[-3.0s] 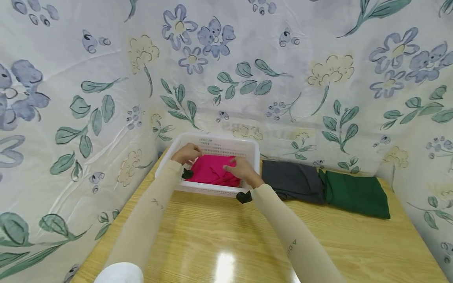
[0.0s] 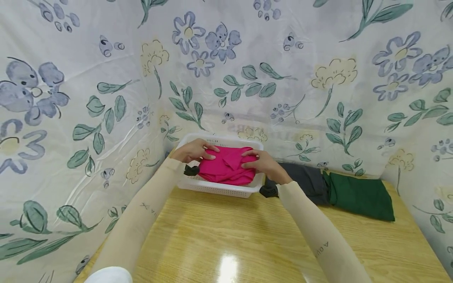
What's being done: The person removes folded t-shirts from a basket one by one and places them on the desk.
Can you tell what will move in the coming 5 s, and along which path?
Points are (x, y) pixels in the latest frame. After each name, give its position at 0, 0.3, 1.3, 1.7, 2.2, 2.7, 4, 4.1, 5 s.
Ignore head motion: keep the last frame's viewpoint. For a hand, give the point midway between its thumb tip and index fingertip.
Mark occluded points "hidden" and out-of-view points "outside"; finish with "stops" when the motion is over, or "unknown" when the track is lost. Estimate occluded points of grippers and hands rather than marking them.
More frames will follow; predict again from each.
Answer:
folded pink t-shirt: (227, 165) (233, 165) (253, 173) (266, 179) (280, 188) (293, 198) (314, 224) stops
left hand: (206, 155) (211, 155) (230, 161) (241, 167) (254, 177) (266, 187) (284, 212) (284, 213) (281, 214)
right hand: (230, 160) (236, 160) (258, 168) (270, 174) (284, 185) (297, 195) (314, 217) stops

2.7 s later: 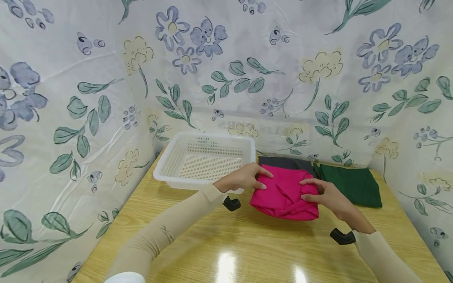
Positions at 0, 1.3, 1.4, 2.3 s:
folded pink t-shirt: (285, 192) (306, 216) stops
left hand: (257, 182) (276, 206) stops
right hand: (288, 189) (305, 209) stops

